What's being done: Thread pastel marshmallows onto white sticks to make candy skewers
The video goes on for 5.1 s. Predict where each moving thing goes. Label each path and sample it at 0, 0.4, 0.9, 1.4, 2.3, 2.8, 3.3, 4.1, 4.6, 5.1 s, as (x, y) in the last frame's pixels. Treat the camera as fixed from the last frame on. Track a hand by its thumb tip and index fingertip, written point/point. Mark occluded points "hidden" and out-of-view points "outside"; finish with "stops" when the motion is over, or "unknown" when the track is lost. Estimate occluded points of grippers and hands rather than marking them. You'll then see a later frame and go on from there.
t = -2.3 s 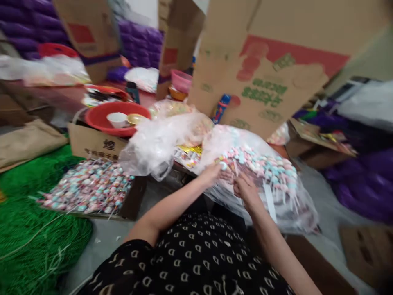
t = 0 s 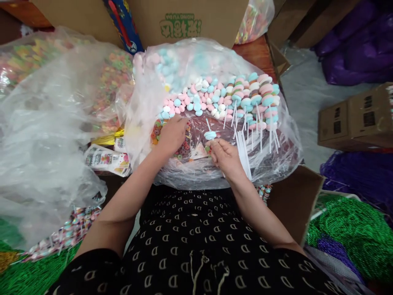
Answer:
white stick with threaded candy: (211, 135) (208, 140) (201, 145) (206, 145) (203, 144) (202, 144) (201, 141) (209, 137) (216, 138) (215, 138)
blue marshmallow: (210, 135) (208, 141) (201, 145) (206, 145) (203, 144) (201, 144) (200, 141) (209, 138) (216, 140) (216, 140)
orange candy ring: hidden hidden hidden hidden (196, 127) (196, 129) (200, 134) (208, 130) (215, 133) (214, 134)
left hand: (185, 128)/(191, 126) (188, 127)/(191, 125) (191, 133)/(196, 130) (201, 139)/(207, 138) (194, 130)/(196, 130) (196, 122)/(194, 128) (199, 125)/(201, 130) (189, 114)/(186, 116) (172, 121)/(173, 124) (181, 113)/(180, 114)
right hand: (209, 140)/(206, 147) (207, 145)/(204, 152) (201, 149)/(198, 158) (204, 146)/(202, 154) (203, 148)/(199, 156) (202, 150)/(196, 157) (200, 144)/(195, 152) (209, 139)/(205, 148) (216, 142)/(210, 151) (217, 144)/(209, 152)

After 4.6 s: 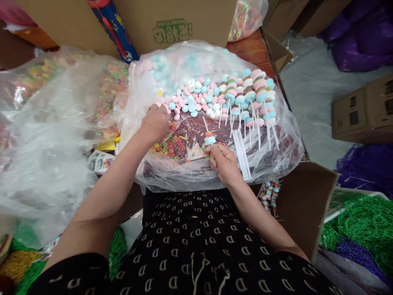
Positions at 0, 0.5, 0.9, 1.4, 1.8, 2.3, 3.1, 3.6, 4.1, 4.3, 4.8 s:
white stick with threaded candy: (209, 138) (209, 139) (209, 136) (207, 129) (201, 131) (206, 130) (200, 153) (198, 154) (198, 152) (196, 153) (198, 148)
blue marshmallow: (210, 140) (210, 140) (209, 138) (208, 128) (201, 131) (206, 129) (200, 154) (199, 155) (199, 153) (197, 153) (198, 150)
pink and blue marshmallow: hidden hidden (181, 118) (197, 141) (196, 139) (197, 140) (186, 131) (186, 134) (188, 134) (189, 134) (192, 135)
orange candy ring: (208, 134) (208, 134) (207, 131) (206, 121) (196, 125) (203, 122) (197, 147) (195, 149) (195, 147) (194, 146) (195, 142)
left hand: (168, 124)/(169, 127) (176, 116)/(176, 117) (182, 121)/(181, 119) (195, 140)/(193, 139) (198, 139)/(195, 138) (200, 140)/(197, 137) (185, 131)/(182, 128) (188, 136)/(184, 132) (192, 136)/(188, 131) (190, 137)/(189, 132) (187, 138)/(183, 128)
right hand: (209, 143)/(206, 152) (210, 144)/(205, 152) (206, 144)/(201, 146) (196, 142)/(199, 142) (198, 141)/(196, 143) (197, 140)/(199, 138) (203, 161)/(199, 169) (200, 162)/(195, 168) (199, 158)/(193, 165) (198, 158)/(193, 165) (199, 155)/(194, 162)

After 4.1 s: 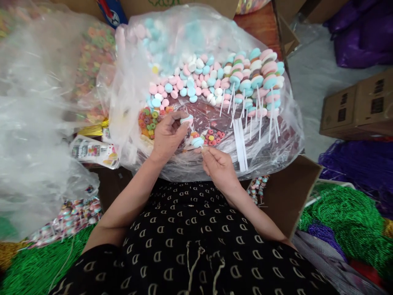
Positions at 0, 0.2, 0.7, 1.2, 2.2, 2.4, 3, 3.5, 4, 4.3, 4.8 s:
white stick with threaded candy: (197, 142) (195, 142) (197, 137) (194, 141) (201, 133) (196, 137) (194, 141) (198, 138) stops
pink and blue marshmallow: (187, 120) (188, 121) (191, 122) (192, 131) (198, 124) (192, 127) (190, 132) (194, 130) stops
red candy ring: hidden hidden hidden hidden hidden (177, 114) (178, 118) (183, 120) (183, 123) (189, 124) (190, 127)
left hand: (191, 123)/(187, 118) (189, 124)/(187, 119) (187, 125)/(182, 114) (187, 127)/(193, 129) (175, 114)/(176, 112) (179, 108)/(177, 110) (182, 110)/(179, 115) (181, 107)/(187, 115) (182, 113)/(185, 113) (188, 119)/(187, 112) (192, 130)/(190, 113)
right hand: (198, 148)/(191, 155) (197, 148)/(191, 155) (199, 144)/(191, 152) (195, 145)/(195, 156) (201, 140)/(199, 150) (197, 144)/(196, 155) (198, 150)/(196, 159) (202, 148)/(200, 156) (200, 150)/(198, 158) (198, 149)/(195, 158) (200, 150)/(198, 157)

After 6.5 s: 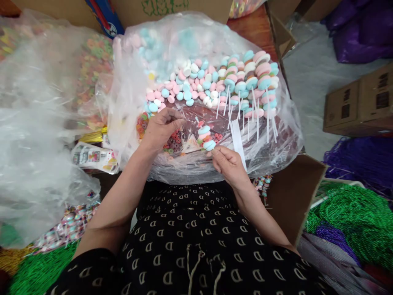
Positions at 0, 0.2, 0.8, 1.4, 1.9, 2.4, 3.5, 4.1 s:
white stick with threaded candy: (207, 140) (200, 142) (197, 143) (194, 141) (203, 128) (204, 130) (190, 119) (194, 119)
blue marshmallow: (209, 145) (202, 147) (199, 147) (196, 146) (206, 135) (207, 137) (193, 124) (197, 125)
pink and blue marshmallow: (204, 132) (196, 135) (195, 136) (193, 135) (205, 123) (205, 125) (190, 109) (196, 110)
red candy ring: (201, 125) (192, 128) hidden hidden hidden hidden hidden hidden
left hand: (183, 121)/(180, 119) (187, 120)/(180, 120) (192, 128)/(187, 128) (190, 117)/(200, 129) (165, 106)/(164, 108) (164, 108)/(167, 110) (182, 126)/(185, 124) (188, 130)/(188, 127)
right hand: (211, 149)/(206, 158) (203, 152)/(202, 161) (197, 151)/(197, 163) (196, 149)/(197, 160) (207, 138)/(204, 148) (207, 141)/(203, 150) (189, 129)/(192, 138) (196, 131)/(193, 140)

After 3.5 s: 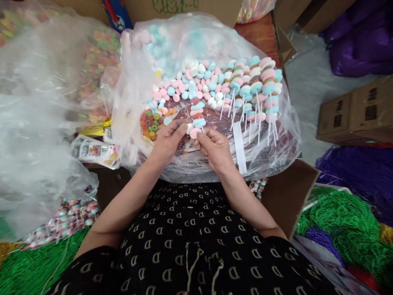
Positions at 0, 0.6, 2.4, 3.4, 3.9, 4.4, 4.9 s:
white stick with threaded candy: (198, 117) (202, 118) (193, 135) (197, 119) (254, 91) (250, 88) (250, 88)
blue marshmallow: (199, 123) (202, 125) (195, 143) (197, 129) hidden hidden hidden
pink and blue marshmallow: (197, 108) (202, 109) (191, 130) (192, 116) hidden hidden hidden
pink and white marshmallow: (193, 131) (189, 130) (186, 118) (188, 103) hidden hidden hidden
left hand: (188, 125)/(190, 123) (193, 128)/(193, 126) (171, 110)/(189, 101) (179, 87)/(189, 94) (179, 110)/(178, 107) (172, 109)/(171, 108) (183, 119)/(183, 117)
right hand: (195, 128)/(196, 138) (201, 130)/(197, 139) (194, 149)/(189, 156) (201, 142)/(196, 150) (252, 105)/(249, 98) (237, 147)/(236, 144) (245, 155)/(242, 157)

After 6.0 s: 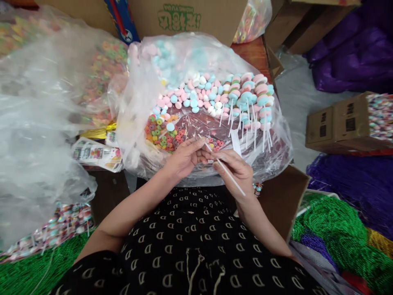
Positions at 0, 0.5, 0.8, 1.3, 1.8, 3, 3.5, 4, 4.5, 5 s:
white stick: (226, 170) (209, 115) (199, 105) (196, 119) hidden (196, 141) (198, 144) (201, 132) (196, 136) (195, 136)
blue and white marshmallow: (170, 127) (166, 116) (171, 126) (183, 127) (187, 130) (189, 131) (195, 137) (205, 141) (203, 146) (201, 146)
left hand: (209, 137)/(207, 144) (173, 129)/(175, 128) (176, 128)/(177, 126) (182, 124)/(185, 118) (191, 130)/(190, 127) (188, 134)/(192, 126) (194, 140)/(200, 134) (185, 132)/(190, 128) (184, 129)/(186, 128) (184, 129)/(185, 127)
right hand: (213, 163)/(208, 158) (209, 121)/(201, 123) (199, 112)/(195, 109) (184, 126)/(188, 133) unknown

